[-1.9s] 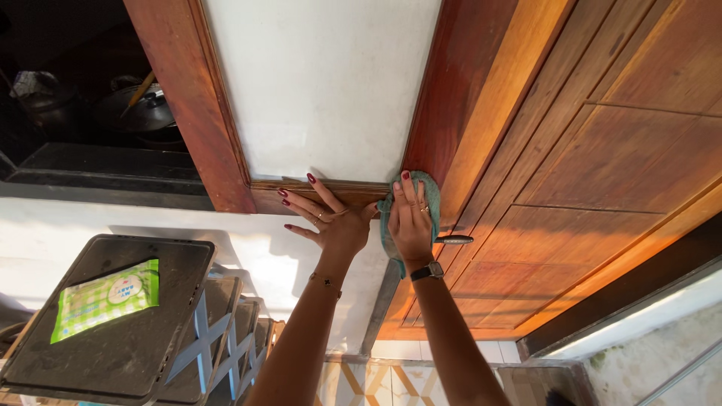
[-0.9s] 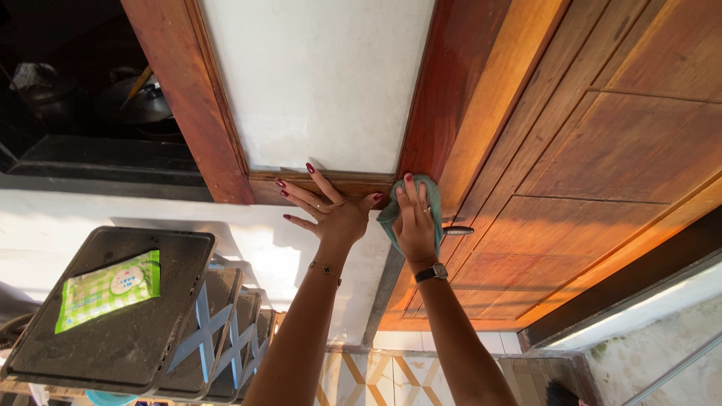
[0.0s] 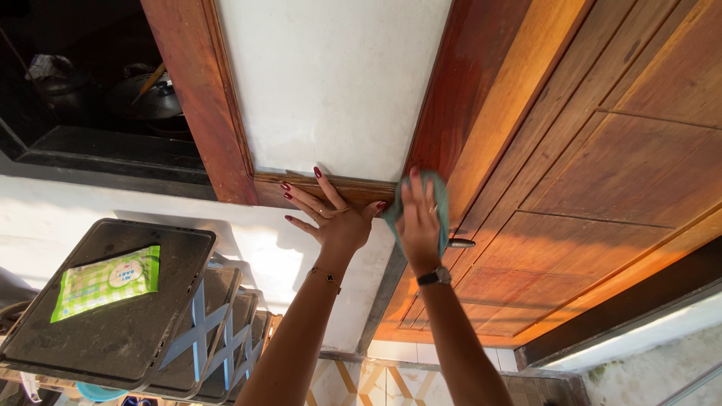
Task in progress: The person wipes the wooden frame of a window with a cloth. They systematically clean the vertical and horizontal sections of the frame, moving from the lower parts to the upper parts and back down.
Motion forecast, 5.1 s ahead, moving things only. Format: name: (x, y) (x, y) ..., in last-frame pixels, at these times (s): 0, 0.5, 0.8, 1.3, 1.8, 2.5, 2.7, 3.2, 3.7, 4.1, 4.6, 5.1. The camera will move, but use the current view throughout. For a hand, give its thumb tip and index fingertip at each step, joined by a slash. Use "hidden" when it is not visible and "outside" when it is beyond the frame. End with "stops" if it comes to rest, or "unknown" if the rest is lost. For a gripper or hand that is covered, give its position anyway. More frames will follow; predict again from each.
teal cleaning cloth: (420, 211) (419, 191) (414, 225) (448, 144) (423, 206) (411, 227) (424, 196) (439, 171) (446, 158) (445, 145) (444, 160) (433, 181)
left hand: (382, 201)/(308, 174) (381, 201)/(307, 176) (380, 201)/(307, 175) (379, 201)/(306, 175) (379, 203)/(309, 176) (377, 203)/(307, 177) (378, 202)/(307, 175) (380, 206)/(310, 179) (381, 205)/(310, 178) (379, 207)/(308, 178) (288, 77)/(189, 56) (190, 11)/outside
right hand: (410, 203)/(405, 181) (406, 170)/(412, 150) (408, 222)/(402, 201) (446, 115)/(454, 91) (415, 199)/(413, 173) (399, 209)/(409, 193) (419, 162)/(428, 145) (438, 144)/(454, 119) (449, 125)/(463, 90) (445, 109)/(463, 76) (441, 132)/(455, 100) (431, 146)/(451, 111)

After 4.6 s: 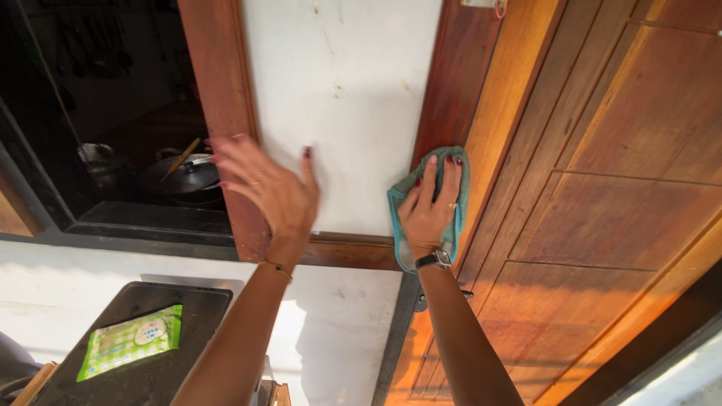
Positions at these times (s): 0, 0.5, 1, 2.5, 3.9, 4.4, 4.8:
teal cleaning cloth: (430, 205) (422, 221) (432, 138) (437, 108) (439, 122) (433, 120) (439, 103)
left hand: (307, 148)/(236, 137) (241, 108)/(194, 79) (239, 93)/(191, 51) (220, 52)/(181, 1) (218, 60)/(180, 12) (220, 62)/(186, 16) (245, 61)/(209, 21)
right hand: (425, 184)/(433, 159) (418, 194)/(430, 168) (430, 98)/(440, 54) (445, 45)/outside (431, 86)/(428, 45) (428, 70)/(422, 35) (433, 76)/(425, 24)

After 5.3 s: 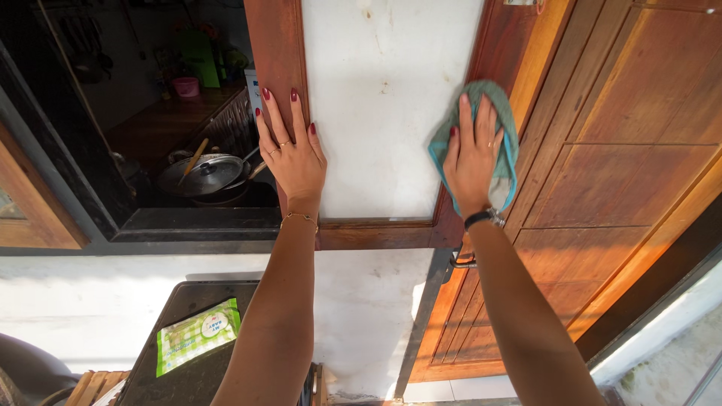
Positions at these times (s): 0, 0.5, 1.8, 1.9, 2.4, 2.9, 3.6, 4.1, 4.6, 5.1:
teal cleaning cloth: (475, 147) (488, 105) (462, 181) (466, 161) (475, 155) (485, 126) (452, 221) (366, 237) (310, 192) (273, 84)
left hand: (308, 123)/(294, 94) (307, 127)/(295, 97) (303, 126)/(292, 96) (302, 125)/(290, 95) (305, 131)/(292, 102) (306, 128)/(296, 96) (301, 127)/(293, 99) (305, 129)/(297, 99) (231, 120)/(216, 83) (225, 82)/(224, 45)
right hand: (459, 133)/(464, 98) (474, 83)/(483, 42) (445, 162)/(448, 134) (448, 147)/(452, 116) (459, 139)/(462, 105) (469, 106)/(479, 69) (440, 209)/(445, 190) (356, 245)/(345, 225) (297, 186)/(281, 159) (251, 40)/outside

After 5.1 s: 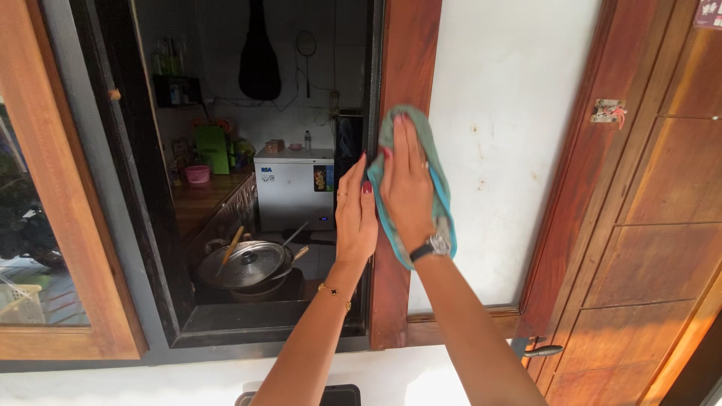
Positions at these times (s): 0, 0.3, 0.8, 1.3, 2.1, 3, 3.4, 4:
teal cleaning cloth: (411, 186) (414, 280) (425, 198) (409, 342) (429, 385) (435, 374) (413, 357) (389, 300)
left hand: (367, 185)/(363, 156) (367, 201)/(364, 176) (359, 213)/(356, 189) (327, 274)/(327, 256) (413, 373)/(414, 366) (412, 374)/(395, 342) (391, 335)/(400, 339) (349, 329)/(358, 323)
right hand: (391, 152)/(400, 119) (396, 264)/(395, 236) (402, 172)/(408, 142) (395, 352)/(381, 325) (467, 343)/(457, 334) (457, 360)/(465, 347) (420, 362)/(417, 343) (380, 310)/(378, 299)

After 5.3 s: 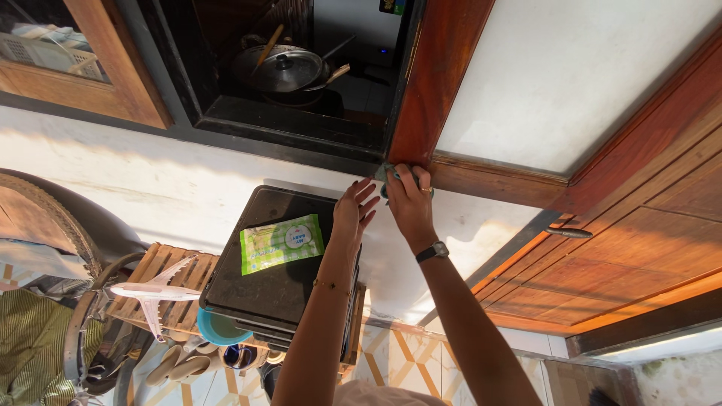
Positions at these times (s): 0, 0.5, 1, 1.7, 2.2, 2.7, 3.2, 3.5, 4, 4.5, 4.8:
teal cleaning cloth: (399, 179) (400, 190) (411, 191) (406, 181) (415, 175) (423, 120) (448, 73) (446, 55) (455, 80) outside outside
left hand: (353, 184)/(371, 178) (356, 187)/(380, 187) (356, 184)/(382, 192) (358, 187)/(382, 193) (358, 187)/(381, 192) (386, 86)/(401, 73) (410, 24)/(418, 3) (390, 16)/(416, 7) (388, 4)/outside outside outside
right hand: (389, 181)/(389, 171) (393, 196)/(395, 186) (406, 191)/(410, 183) (399, 184)/(401, 177) (404, 177)/(399, 172) (413, 130)/(408, 116) (435, 88)/(436, 63) (445, 73)/(432, 49) (446, 103)/(435, 76) (477, 22)/outside outside

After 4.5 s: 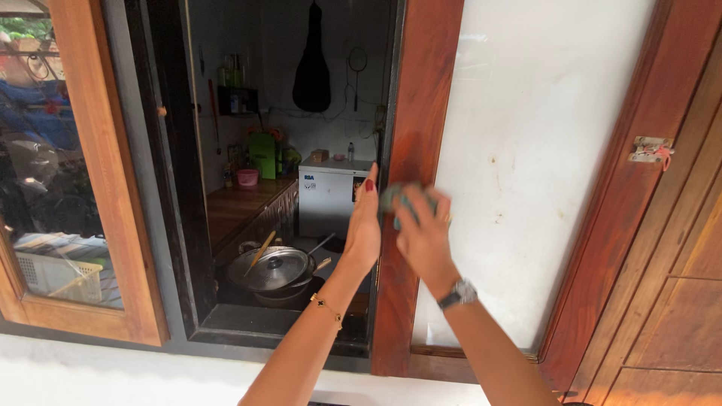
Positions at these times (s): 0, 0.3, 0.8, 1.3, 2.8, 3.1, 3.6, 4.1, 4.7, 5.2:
teal cleaning cloth: (406, 203) (414, 146) (418, 192) (414, 201) (405, 130) (411, 117) (418, 71) (427, 21) (419, 87) (416, 191)
left hand: (367, 182)/(375, 165) (366, 160)/(377, 144) (381, 146)/(387, 132) (369, 143)/(382, 122) (458, 173)/(470, 127) (446, 123)/(452, 80) (437, 12)/outside (455, 22)/outside (434, 97)/(446, 71) (426, 210)/(440, 187)
right hand: (410, 227)/(397, 202) (420, 168)/(403, 144) (412, 214)/(399, 197) (415, 217)/(400, 200) (400, 160)/(406, 120) (405, 138)/(401, 112) (411, 57)/(412, 40) (412, 44)/(411, 26) (401, 101)/(402, 73) (411, 203)/(410, 179)

